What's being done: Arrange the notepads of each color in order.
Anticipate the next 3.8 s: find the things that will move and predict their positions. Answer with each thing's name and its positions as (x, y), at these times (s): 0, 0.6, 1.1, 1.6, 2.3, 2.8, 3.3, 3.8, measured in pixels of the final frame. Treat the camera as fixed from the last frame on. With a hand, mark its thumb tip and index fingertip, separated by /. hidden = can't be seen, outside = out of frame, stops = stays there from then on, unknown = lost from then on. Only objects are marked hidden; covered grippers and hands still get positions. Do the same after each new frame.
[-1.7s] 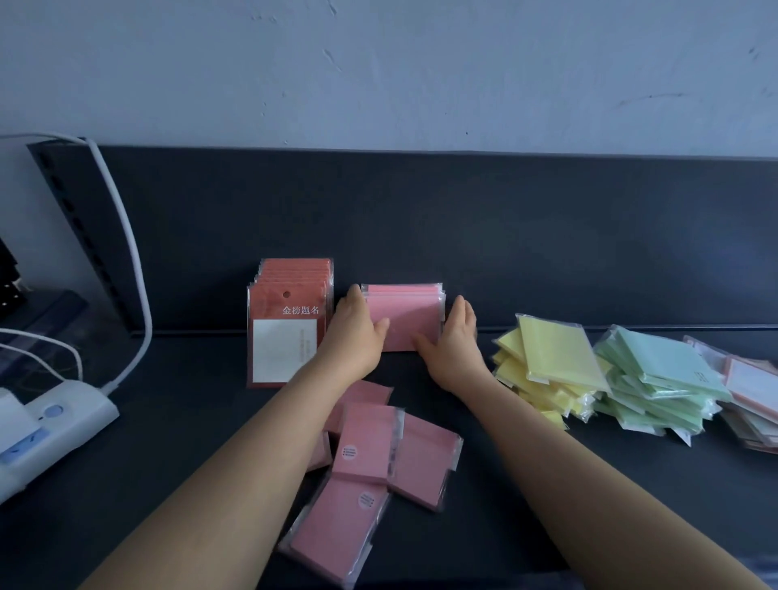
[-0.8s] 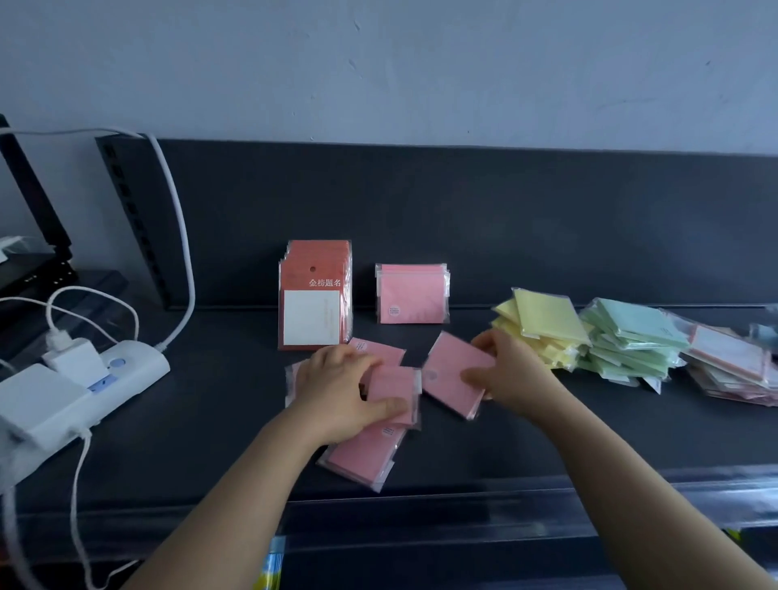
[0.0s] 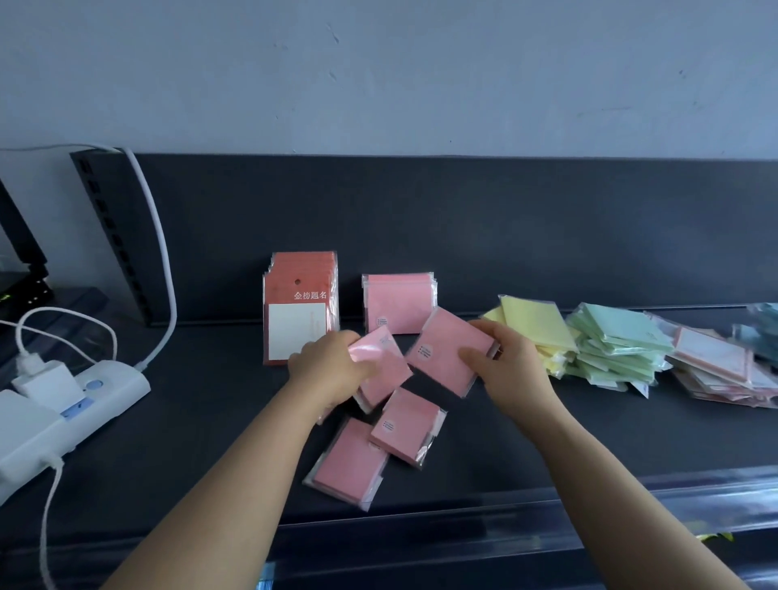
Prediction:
square pink notepad: (451, 350) (413, 328) (406, 343) (404, 335) (403, 318) stops
square pink notepad: (379, 366) (385, 341) hidden hidden hidden hidden hidden hidden
small pink notepad: (407, 426) (407, 426) (407, 426) (407, 426) (407, 426) (407, 426) (418, 415) (440, 407)
small pink notepad: (349, 462) (349, 462) (349, 462) (349, 462) (349, 462) (349, 462) (349, 462) (371, 467)
small pink notepad: (330, 418) (330, 418) (330, 418) (330, 418) (330, 405) (330, 396) (319, 393) (358, 436)
left hand: (377, 361)/(365, 355) (386, 338)/(386, 321) (385, 340)/(380, 317) (381, 331)/(372, 319) (380, 334)/(369, 316) (340, 397)/(308, 393) (315, 384)/(306, 374) (352, 431)/(335, 427)
right hand: (465, 348)/(461, 325) (425, 332)/(427, 324) (417, 347)/(421, 306) (428, 343)/(423, 330) (419, 334)/(428, 307) (400, 387)/(424, 346) (416, 422)/(426, 384) (439, 406)/(443, 379)

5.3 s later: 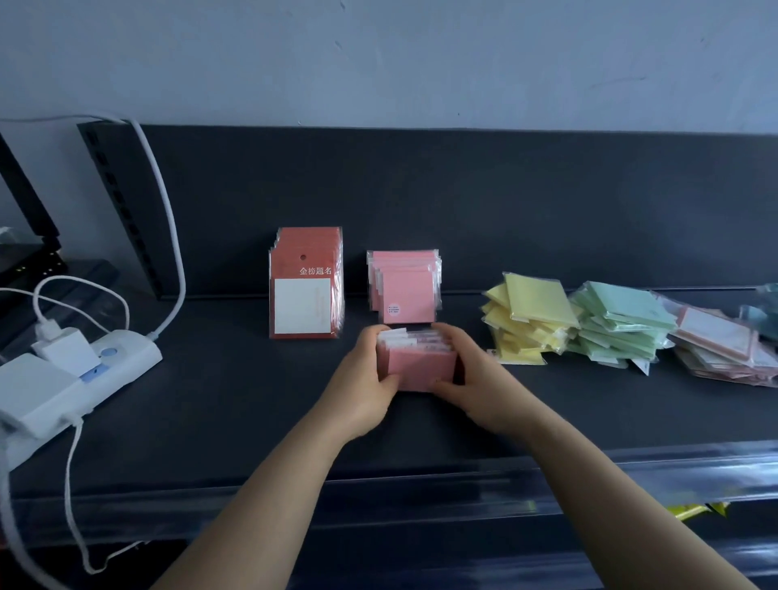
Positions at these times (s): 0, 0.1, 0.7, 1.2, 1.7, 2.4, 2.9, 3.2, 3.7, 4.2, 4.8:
small pink notepad: (419, 367) (422, 366) (411, 315) (410, 317) (409, 313) (415, 313) (433, 315) (433, 315) (433, 315) (433, 315) hidden
small pink notepad: (416, 341) (419, 339) (409, 293) (408, 294) (407, 290) hidden hidden hidden hidden hidden hidden
small pink notepad: (417, 348) (420, 347) (410, 301) (409, 303) (408, 297) hidden hidden hidden hidden hidden hidden
bunch of wide yellow notepads: (539, 300) (539, 300) (539, 300) (539, 300) (539, 300) (539, 300) (535, 298) (477, 292) (450, 319) (464, 316) (439, 338)
left hand: (402, 370)/(394, 321) (404, 371)/(388, 316) (390, 323)/(381, 315) (395, 326)/(385, 309) (387, 329)/(379, 319) (404, 301)/(387, 265) (536, 306)/(510, 322) (446, 276)/(449, 288) (433, 319)/(445, 315) (481, 335)/(473, 306) (433, 324)/(421, 315)
right hand: (431, 383)/(428, 323) (436, 380)/(439, 321) (426, 322)/(433, 292) (414, 338)/(423, 295) (419, 325)/(431, 294) (444, 315)/(461, 269) (589, 324)/(562, 322) (565, 315)/(572, 315) (562, 290)/(560, 309) (525, 353)/(483, 328) (514, 325)/(525, 287)

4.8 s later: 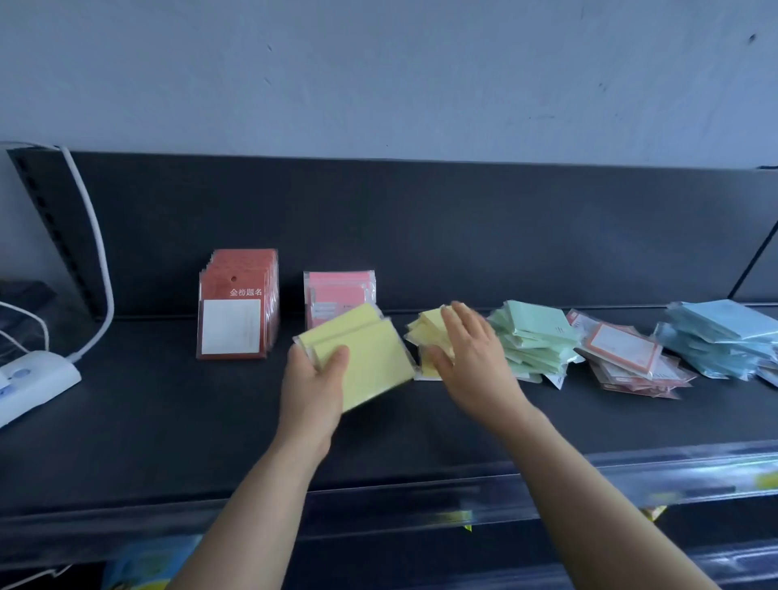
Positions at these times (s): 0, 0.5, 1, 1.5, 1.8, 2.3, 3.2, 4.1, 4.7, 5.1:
bunch of wide yellow notepads: (357, 356) (314, 341) (328, 357) (355, 353) (328, 352) (353, 363) (326, 337) (422, 311) (449, 318) (434, 305)
square yellow notepad: hidden hidden hidden hidden hidden (450, 344) (410, 377) (407, 387) stops
small yellow notepad: hidden (398, 388) (375, 436) stops
left hand: (346, 343)/(337, 334) (291, 332)/(288, 331) (308, 342)/(308, 340) (352, 353)/(334, 343) (316, 351)/(301, 341) (354, 348)/(339, 342) (310, 328)/(297, 322) (397, 318)/(381, 288) (419, 319)/(411, 299) (405, 311)/(403, 309)
right hand: (428, 343)/(442, 307) (435, 405)/(405, 389) (454, 355)/(453, 344) (424, 377)/(405, 344) (468, 364)/(456, 364) (416, 384)/(393, 372) (409, 375)/(411, 344) (448, 328)/(447, 293) (475, 332)/(474, 318) (469, 323)/(455, 296)

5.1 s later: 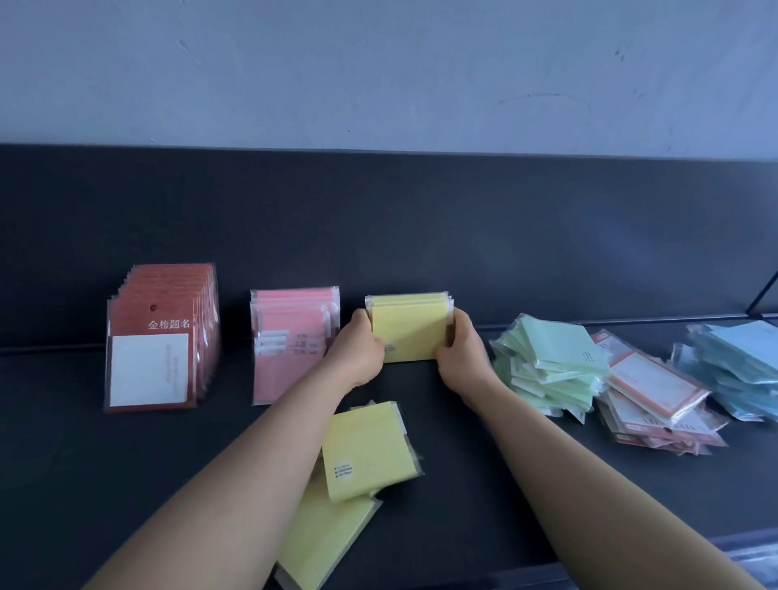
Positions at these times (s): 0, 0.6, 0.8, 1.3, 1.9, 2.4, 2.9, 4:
bunch of wide yellow notepads: (410, 327) (408, 317) (408, 318) (407, 317) (409, 306) stops
square yellow notepad: (368, 450) (368, 450) (368, 450) (368, 450) (363, 450) (201, 462) (235, 494) (244, 518)
small yellow notepad: (323, 533) (323, 533) (323, 533) (323, 533) (323, 533) (301, 526) (321, 521) hidden
small yellow notepad: hidden hidden hidden hidden hidden (345, 477) (345, 477) (341, 456)
left hand: (373, 338)/(372, 333) (375, 322)/(362, 316) (384, 317)/(367, 316) (385, 321)/(370, 329) (366, 466)/(331, 429) (177, 450)/(187, 445) (205, 470)/(222, 467) (242, 493)/(238, 471)
right hand: (451, 350)/(435, 316) (441, 336)/(437, 313) (432, 335)/(438, 308) (424, 331)/(455, 302) (382, 447)/(390, 388) (292, 569)/(309, 520) (346, 560)/(355, 568) (340, 467)/(339, 437)

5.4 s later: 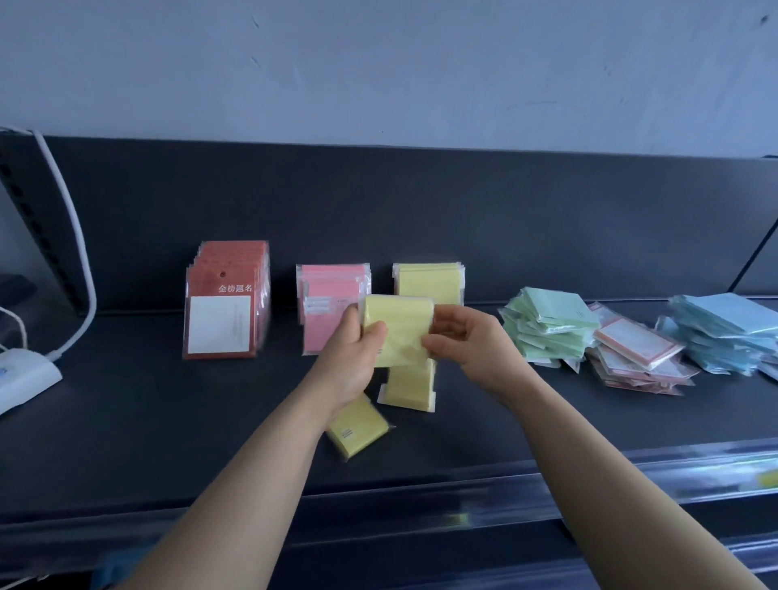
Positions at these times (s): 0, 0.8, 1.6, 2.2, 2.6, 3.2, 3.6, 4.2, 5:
square yellow notepad: (397, 330) (432, 301) (432, 287) stops
small yellow notepad: (356, 426) (356, 426) (356, 426) (356, 426) (356, 426) (367, 400) (433, 330) (434, 318) (425, 319)
small yellow notepad: (410, 384) (410, 384) (435, 357) (436, 309) (434, 307) (434, 307) (434, 307) hidden hidden
left hand: (380, 319)/(385, 312) (413, 306)/(398, 290) (425, 378)/(408, 337) (415, 318)/(404, 305) (407, 323)/(391, 300) (370, 409)/(362, 385) (413, 328)/(410, 334) (422, 325)/(404, 315) (517, 300)/(496, 294)
right hand: (424, 341)/(419, 314) (463, 316)/(460, 291) (444, 358)/(447, 336) (448, 321)/(457, 303) (453, 328)/(467, 304) (414, 383)/(421, 350) (451, 345)/(458, 334) (455, 327)/(462, 311) (588, 304)/(592, 288)

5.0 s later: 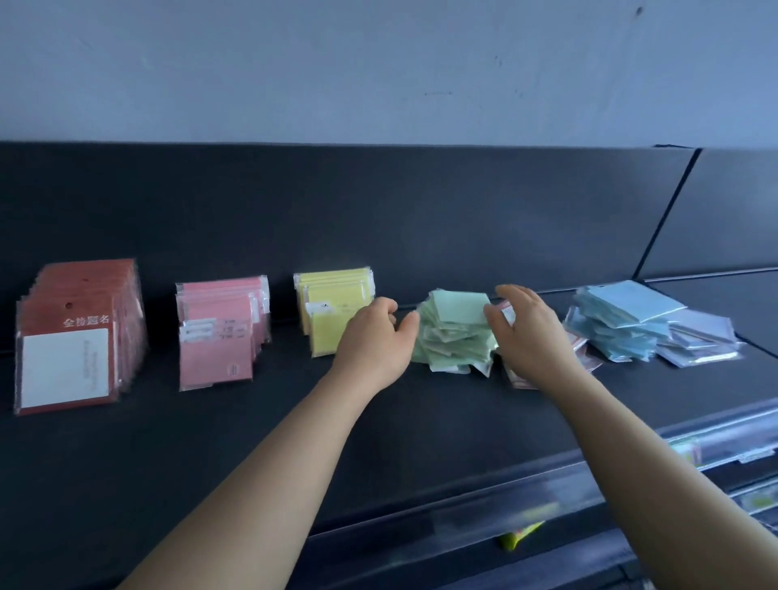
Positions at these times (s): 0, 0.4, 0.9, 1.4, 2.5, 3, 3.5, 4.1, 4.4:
bunch of square green notepads: (459, 309) (449, 348) (438, 408) (417, 414) (432, 428) stops
wide green notepad: hidden (478, 317) (468, 350) (490, 321) (428, 315) (453, 292) (446, 298) (451, 327) (434, 310)
wide green notepad: hidden hidden hidden hidden hidden (390, 314) (409, 327) (415, 321) (410, 288)
left hand: (414, 308)/(398, 301) (452, 328)/(428, 329) (432, 376)/(420, 359) (387, 359)/(374, 362) (391, 285)/(402, 287) (374, 313)/(368, 269) (399, 298)/(410, 289) (426, 301)/(439, 296) (417, 311)/(404, 291)
right hand: (489, 305)/(496, 287) (463, 351)/(463, 314) (482, 365)/(484, 317) (515, 323)/(516, 308) (451, 320)/(458, 307) (479, 296)/(477, 285) (471, 304)/(471, 294) (469, 313)/(465, 296) (463, 297)/(458, 297)

